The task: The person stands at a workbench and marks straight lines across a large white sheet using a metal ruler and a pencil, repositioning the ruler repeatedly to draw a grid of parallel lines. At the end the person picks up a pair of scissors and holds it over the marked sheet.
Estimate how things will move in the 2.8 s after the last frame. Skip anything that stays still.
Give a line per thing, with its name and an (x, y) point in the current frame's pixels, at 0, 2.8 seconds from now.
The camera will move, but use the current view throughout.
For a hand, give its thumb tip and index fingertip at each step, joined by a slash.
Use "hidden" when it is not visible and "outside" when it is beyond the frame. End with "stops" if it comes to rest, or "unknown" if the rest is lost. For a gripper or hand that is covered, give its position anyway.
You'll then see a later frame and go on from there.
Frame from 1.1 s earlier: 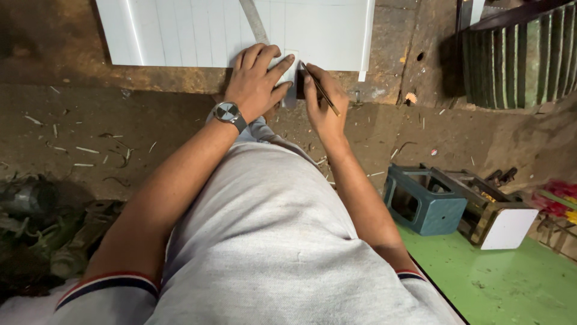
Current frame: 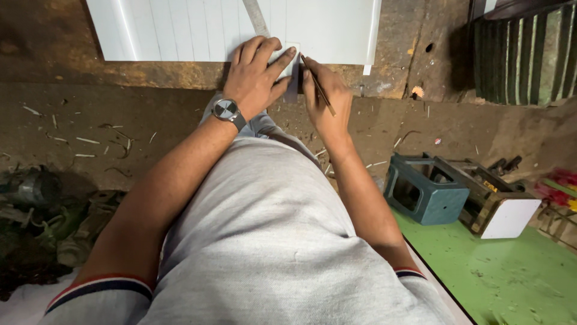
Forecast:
pencil: (318, 86) (310, 46)
white paper strip: (292, 72) outside
left hand: (286, 80)/(292, 51) outside
right hand: (307, 71)/(307, 58) (313, 14)/outside

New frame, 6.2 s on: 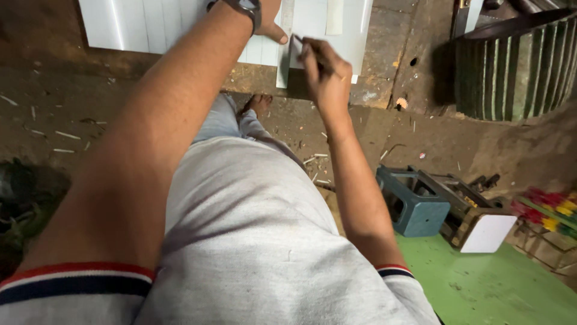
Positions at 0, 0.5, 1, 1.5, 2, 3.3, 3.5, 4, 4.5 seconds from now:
large white lined sheet: (216, 20) (216, 20) (216, 20) (216, 20) outside outside outside outside outside
metal ruler: hidden hidden hidden (98, 28) outside outside stops
pencil: (319, 58) (333, 69) (344, 78) (438, 25) (418, 52) stops
brass-handled scissors: (462, 14) (462, 14) (462, 14) (462, 14) (462, 14) (398, 32) (344, 70) (290, 101) (286, 113)
white paper strip: (334, 16) (334, 16) (334, 16) (334, 16) outside (415, 1) stops

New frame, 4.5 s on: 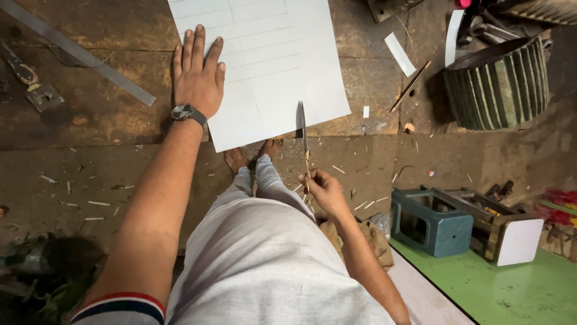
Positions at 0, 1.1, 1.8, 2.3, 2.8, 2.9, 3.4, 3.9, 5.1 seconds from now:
large white lined sheet: (252, 38) (236, 35) outside outside outside outside outside outside (224, 10)
brass-handled scissors: (307, 152) (308, 105) (306, 105) (306, 105) (306, 105) (306, 105) (306, 105) (306, 105) (323, 141)
small white paper piece: (366, 112) (366, 112) (349, 111) (335, 176) hidden hidden hidden (228, 99) (116, 86)
left hand: (222, 64)/(219, 39) (239, 115)/(239, 91) (262, 119)/(261, 103) (328, 195)/(329, 183) (364, 288)/(368, 276) (367, 302)/(373, 287) (341, 278)/(348, 262) (216, 125)/(214, 107) (200, 78)/(187, 49)
right hand: (302, 177)/(306, 185) (320, 126)/(326, 121) (350, 110)/(351, 108) (332, 174)/(341, 164) (330, 146)/(333, 143) (328, 148)/(331, 144) (324, 153)/(327, 148) (327, 150)/(330, 142) (322, 166)/(324, 166)

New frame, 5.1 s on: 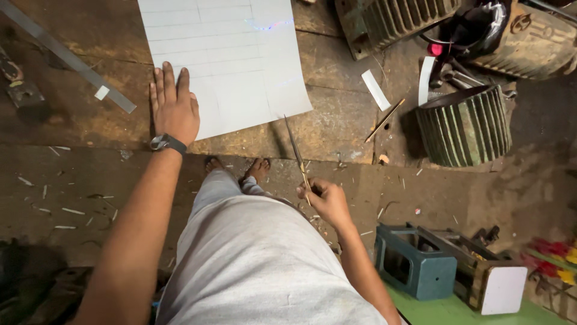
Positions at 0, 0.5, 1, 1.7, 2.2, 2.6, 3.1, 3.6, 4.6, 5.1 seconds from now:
brass-handled scissors: (301, 165) (305, 152) (301, 156) (303, 158) (327, 124) (319, 92) stops
left hand: (191, 96)/(182, 68) (193, 97)/(185, 73) (193, 98)/(185, 75) (192, 98)/(183, 75) (193, 99)/(183, 77) (191, 102)/(187, 90) (220, 49)/(212, 48) (215, 51)/(206, 53) (213, 55)/(205, 57) (213, 55)/(204, 58)
right hand: (300, 190)/(303, 191) (301, 176)/(304, 181) (297, 180)/(301, 185) (298, 181)/(302, 187) (326, 149)/(333, 143) (329, 116)/(335, 104) (337, 111)/(340, 102) (334, 120)/(338, 111) stops

